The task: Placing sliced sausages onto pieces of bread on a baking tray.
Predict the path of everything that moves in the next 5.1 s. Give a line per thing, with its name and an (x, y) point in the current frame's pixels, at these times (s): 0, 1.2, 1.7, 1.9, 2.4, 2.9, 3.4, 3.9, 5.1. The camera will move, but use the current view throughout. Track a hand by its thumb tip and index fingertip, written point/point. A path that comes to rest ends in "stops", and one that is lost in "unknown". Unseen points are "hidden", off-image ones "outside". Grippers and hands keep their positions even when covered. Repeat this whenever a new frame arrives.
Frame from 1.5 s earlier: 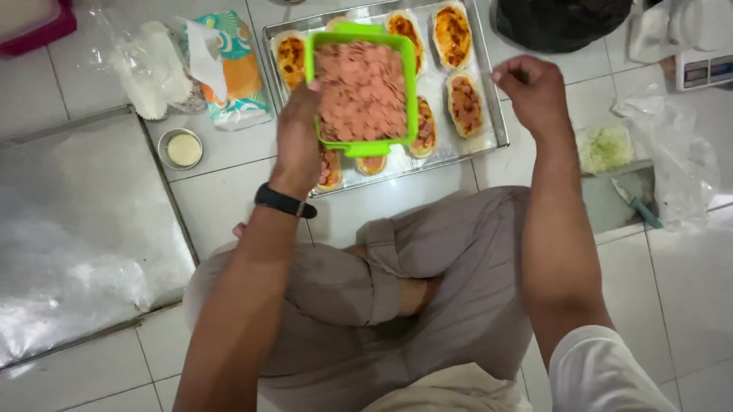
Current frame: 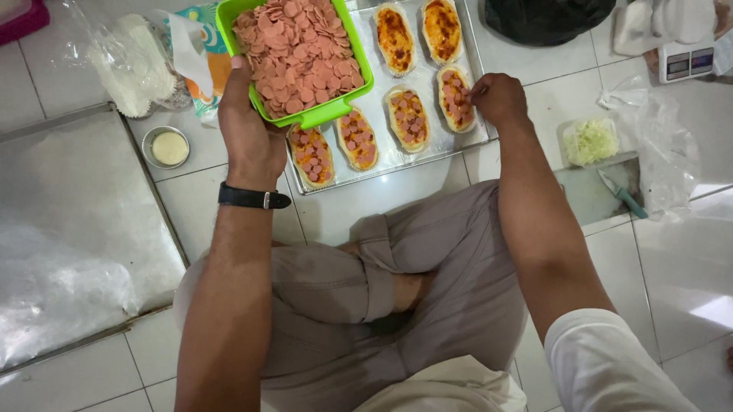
green container of sliced sausages: (297, 55) (333, 69) (357, 74) (360, 74) (360, 69) (239, 23) (223, 15) (223, 14) (232, 14)
left hand: (234, 61)/(264, 45) (278, 72)/(297, 61) (306, 69)/(312, 57) (309, 69)/(306, 62) (313, 64)/(322, 56) (177, 41)/(183, 27) (158, 43)/(167, 19) (157, 39)/(171, 9) (160, 35)/(177, 5)
right hand: (473, 100)/(475, 94) (443, 62)/(438, 51) (345, 110)/(337, 91) (344, 108)/(338, 88) (346, 103)/(342, 88) (376, 16)/(375, 9) (317, 73)/(320, 62) (317, 75)/(313, 53) (314, 51)/(314, 15)

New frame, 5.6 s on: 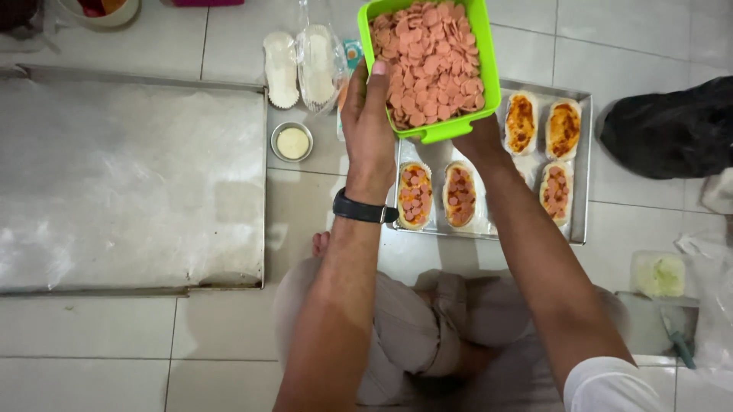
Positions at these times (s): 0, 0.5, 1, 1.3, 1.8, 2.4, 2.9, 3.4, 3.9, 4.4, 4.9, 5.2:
green container of sliced sausages: (429, 64) (451, 85) (461, 91) (459, 89) (407, 64) (410, 62) (415, 64) (418, 64) (420, 65) (425, 65) (445, 77) (443, 77)
left hand: (378, 69)/(373, 53) (405, 78)/(402, 63) (414, 81)/(416, 70) (412, 80)/(414, 68) (354, 66)/(356, 49) (356, 67)/(359, 49) (360, 66)/(360, 51) (363, 65)/(363, 48) (364, 65)/(364, 46) (370, 67)/(364, 50) (394, 72)/(387, 59) (395, 70)/(388, 58)
right hand: (436, 110)/(447, 76) (458, 98)/(455, 77) (432, 124)/(428, 106) (430, 111)/(433, 100) (471, 115)/(470, 109) (415, 107)/(419, 75) (419, 107)/(425, 70) (424, 111)/(434, 72) (438, 107)/(445, 77) (461, 111)/(465, 89) (439, 109)/(431, 86) (435, 122)/(436, 102)

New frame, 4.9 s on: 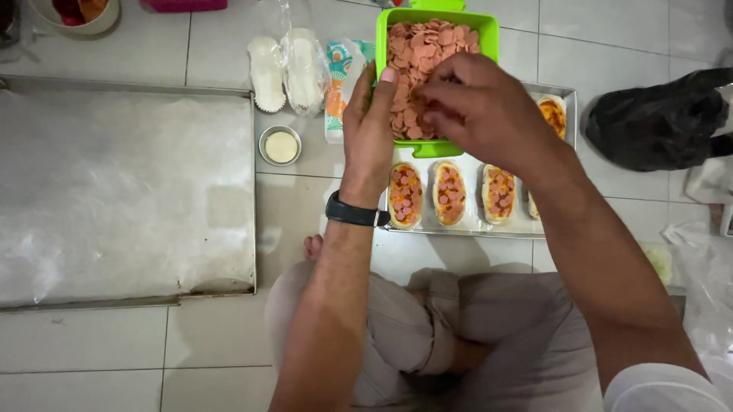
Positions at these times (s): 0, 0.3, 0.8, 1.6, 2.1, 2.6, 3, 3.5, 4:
green container of sliced sausages: (436, 79) (435, 79) (436, 77) (395, 65) (369, 58) (376, 61) (381, 59) (383, 60) (388, 60)
pinch of sausage slices: hidden hidden (423, 103) (495, 62) (430, 105) hidden hidden hidden hidden
left hand: (385, 73)/(377, 59) (387, 72)/(378, 59) (386, 73)/(378, 60) (344, 69)/(336, 56) (316, 65)/(320, 48) (320, 64)/(326, 45) (324, 66)/(328, 45) stops
right hand: (432, 112)/(424, 89) (427, 125)/(429, 104) (433, 112)/(432, 98) (500, 68)/(503, 55) (430, 120)/(431, 113) (430, 106)/(430, 89) (409, 98)/(408, 61) (419, 80)/(415, 52) (408, 93)/(412, 54)

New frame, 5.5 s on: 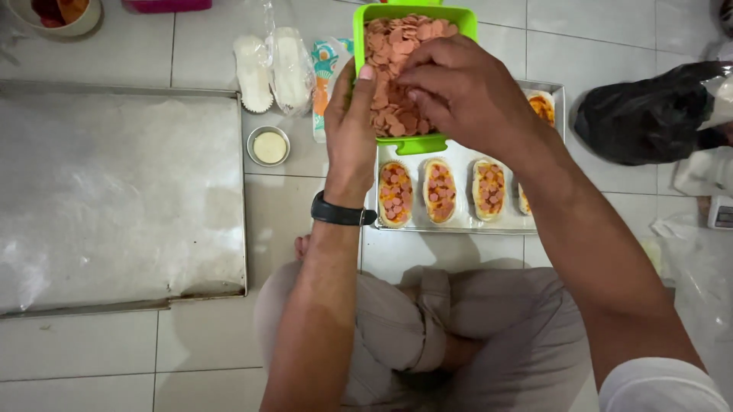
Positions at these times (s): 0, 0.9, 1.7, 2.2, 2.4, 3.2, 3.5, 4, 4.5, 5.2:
green container of sliced sausages: (415, 74) (353, 50) (366, 60) (367, 55) (369, 54) (370, 55) (371, 55) (371, 57) (385, 58) (379, 59)
left hand: (363, 72)/(366, 52) (300, 59)/(299, 41) (310, 64)/(309, 41) (309, 60)/(307, 36) (309, 61)/(313, 33) (309, 59)/(311, 32) (312, 60)/(310, 36) (315, 61)/(316, 36) (332, 62)/(330, 44) (323, 61)/(321, 44)
right hand: (413, 97)/(406, 78) (460, 72)/(458, 64) (396, 82)/(394, 43) (406, 76)/(406, 24) (410, 77)/(412, 29) (423, 78)/(423, 50) (417, 80)/(416, 50) (428, 70)/(431, 56) (461, 42)/(456, 28) (452, 56)/(455, 44)

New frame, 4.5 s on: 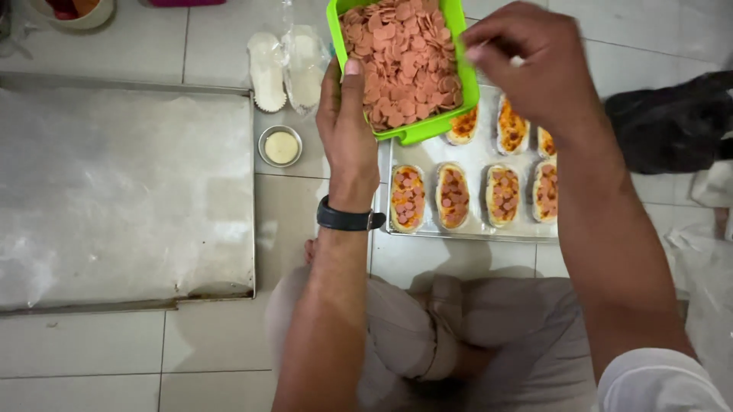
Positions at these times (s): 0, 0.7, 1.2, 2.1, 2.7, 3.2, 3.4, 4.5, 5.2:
green container of sliced sausages: (402, 63) (396, 63) (379, 56) (380, 58) (384, 60) (431, 85) (442, 95) (381, 66) (392, 69)
left hand: (349, 67)/(347, 48) (341, 67)/(338, 49) (321, 66)/(317, 54) (318, 64)/(326, 41) (324, 62)/(331, 41) (380, 84)/(374, 76) (396, 88)/(389, 78) (328, 68)/(333, 50) (339, 67)/(344, 51)
right hand: (479, 47)/(475, 32) (470, 60)/(473, 48) (444, 87)/(440, 78) (427, 91)/(429, 67) (444, 74)/(449, 63) (481, 111)/(482, 93) (466, 136)/(467, 114) (478, 128)/(478, 125) (449, 138)/(452, 134)

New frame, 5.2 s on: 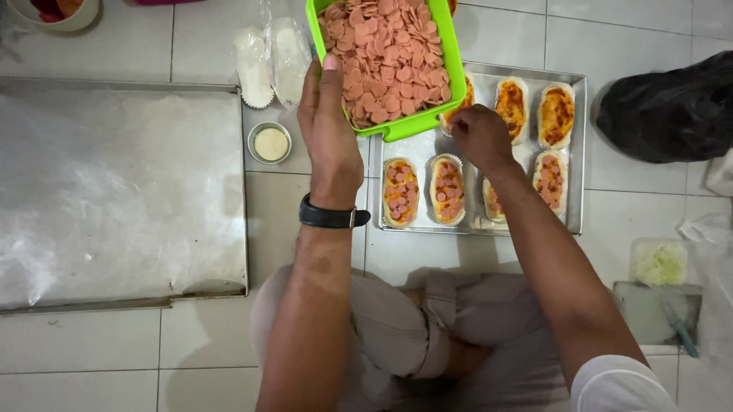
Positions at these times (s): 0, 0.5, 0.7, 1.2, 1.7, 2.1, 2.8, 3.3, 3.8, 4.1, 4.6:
green container of sliced sausages: (385, 62) (392, 68) (413, 81) (446, 120) (424, 110) (380, 78) (394, 83) (396, 91) (417, 108) stops
left hand: (328, 63)/(336, 44) (337, 71)/(335, 55) (364, 81)/(361, 64) (400, 107)/(402, 95) (381, 102)/(375, 89) (327, 81)/(343, 64) (339, 85)/(353, 72) (343, 90)/(352, 77) (373, 98)/(377, 82) (374, 97)/(376, 85) (374, 99)/(368, 89)
right hand: (451, 127)/(454, 123) (468, 113)/(476, 107) (508, 107)/(510, 101) (456, 156)/(459, 135) (489, 116)/(489, 111) (465, 113)/(465, 111) (447, 129)/(449, 123) (466, 107)/(470, 104) (451, 137)/(442, 120) (450, 146)/(450, 128) (451, 146)/(450, 130)

